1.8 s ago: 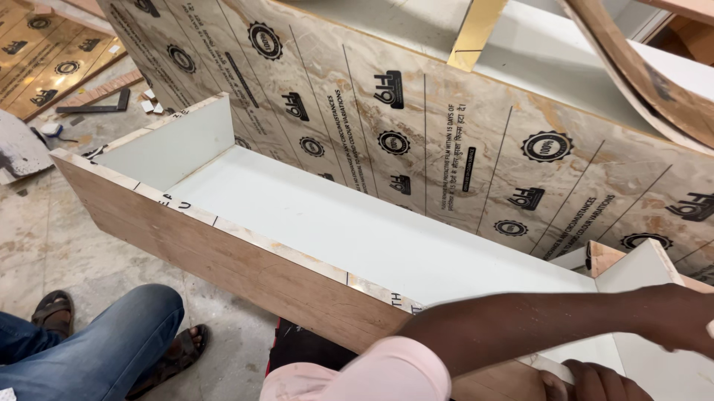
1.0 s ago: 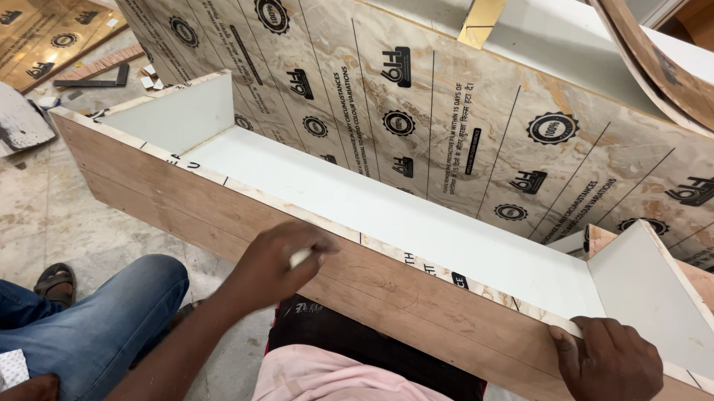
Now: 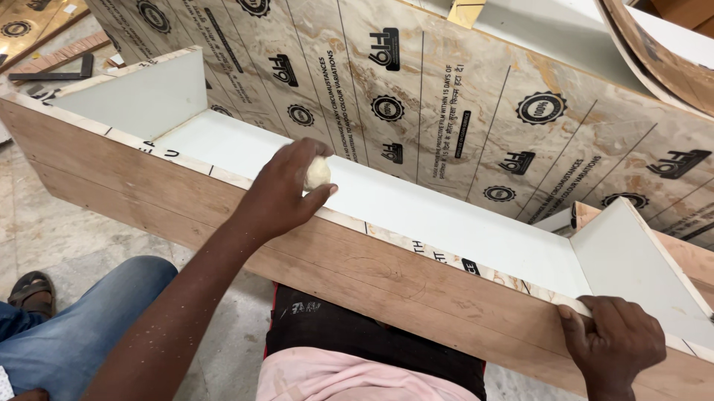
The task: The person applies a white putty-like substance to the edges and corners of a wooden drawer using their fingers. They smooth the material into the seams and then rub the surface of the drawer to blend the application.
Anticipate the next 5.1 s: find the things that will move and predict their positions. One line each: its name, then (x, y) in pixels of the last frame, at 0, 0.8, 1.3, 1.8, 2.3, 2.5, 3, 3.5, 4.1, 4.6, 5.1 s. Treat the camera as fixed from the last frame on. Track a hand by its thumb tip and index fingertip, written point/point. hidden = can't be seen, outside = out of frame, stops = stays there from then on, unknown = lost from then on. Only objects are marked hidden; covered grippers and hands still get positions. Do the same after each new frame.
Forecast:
wooden drawer with white lining: (351, 234) (362, 225) (363, 225) (317, 214) (301, 207) (300, 204) (300, 208) (302, 212) (302, 215) (305, 217) (301, 202)
white putty lump: (317, 173) (312, 167) (291, 167) (265, 160) (295, 160) (304, 160) (305, 164) hidden hidden hidden (310, 142)
left hand: (333, 187)/(324, 153) (326, 170)/(313, 147) (303, 169)/(292, 153) (276, 163)/(266, 143) (303, 155)/(300, 138) (310, 161)/(306, 144) (310, 165)/(307, 149) (310, 164)/(307, 151) (314, 169)/(311, 158) (316, 167)/(313, 155) (316, 148)/(307, 123)
right hand: (556, 298)/(583, 309) (510, 282)/(542, 291) (472, 251)/(506, 261) (430, 222)/(448, 228) (429, 218)/(444, 234) (431, 227)/(451, 243) (428, 229)/(446, 243) (428, 228)/(442, 239) (428, 229)/(442, 246) (430, 228)/(443, 241) (429, 212)/(442, 222)

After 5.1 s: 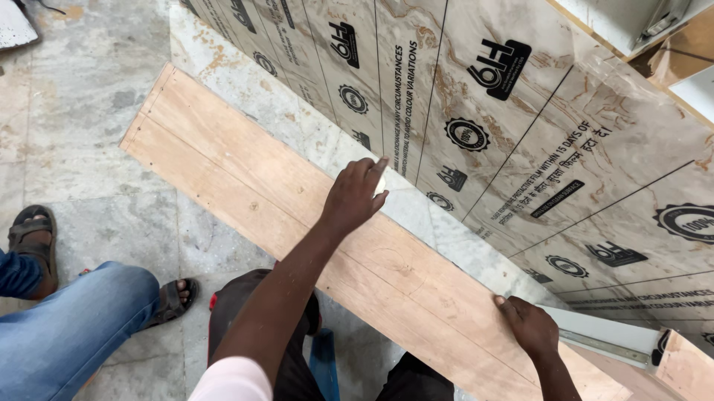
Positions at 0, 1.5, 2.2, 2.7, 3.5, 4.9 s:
wooden drawer with white lining: (346, 245) (376, 232) (393, 191) (445, 226) (436, 246) (479, 280)
white putty lump: (380, 185) (380, 192) (390, 197) (417, 274) (348, 275) (382, 267)
left hand: (385, 194)/(384, 159) (388, 199)/(371, 175) (399, 207)/(384, 178) (418, 284)/(418, 253) (357, 256)/(355, 259) (389, 278)/(393, 244)
right hand: (499, 298)/(507, 305) (506, 247)/(531, 233) (466, 260)/(495, 242) (498, 297)/(531, 281) (585, 364)/(569, 358) (548, 394)/(552, 398)

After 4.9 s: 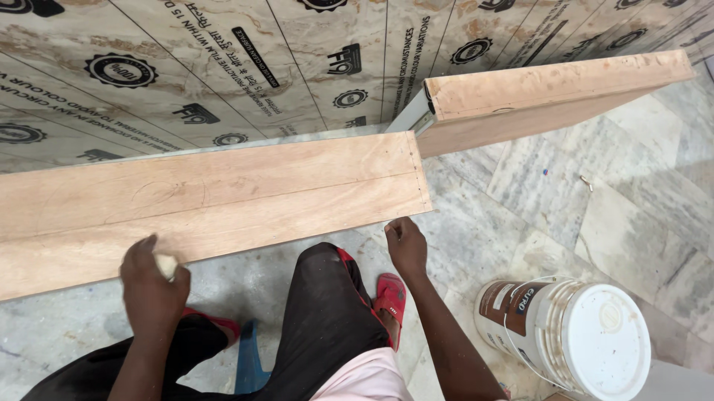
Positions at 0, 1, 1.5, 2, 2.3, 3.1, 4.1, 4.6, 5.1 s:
wooden drawer with white lining: (184, 212) outside stops
left hand: (184, 267)/(154, 237) (245, 227)/(239, 194) (141, 256)/(111, 235) (220, 251)/(203, 229) (135, 261)/(106, 244) (179, 263)/(159, 235) (187, 286)/(167, 248) (191, 296)/(166, 254) (192, 293)/(166, 253)
right hand: (387, 228)/(393, 227) (264, 221)/(274, 184) (239, 221)/(244, 186) (241, 215)/(251, 183) (247, 219)/(258, 188) (248, 256)/(233, 215) (250, 260)/(232, 215) (154, 235)/(161, 224) (234, 251)/(220, 206)

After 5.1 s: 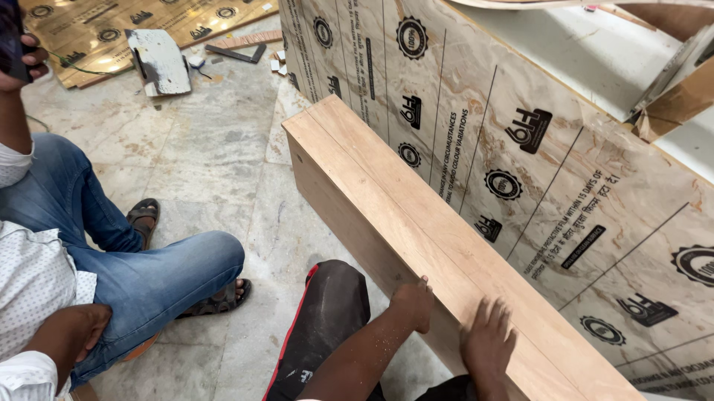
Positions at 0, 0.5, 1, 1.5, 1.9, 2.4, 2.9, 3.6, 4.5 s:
left hand: (417, 320)/(426, 284) (416, 319)/(425, 284) (416, 320)/(425, 287) (415, 321)/(424, 287) (415, 321)/(427, 283) (441, 227)/(447, 197) (377, 130)/(368, 104) (344, 75)/(353, 81) outside
right hand: (459, 328)/(488, 297) (444, 348)/(474, 312) (443, 351)/(473, 314) (446, 349)/(473, 313) (451, 343)/(473, 311) (456, 271)/(484, 247) (410, 201)/(436, 173) (355, 79)/(364, 73) outside

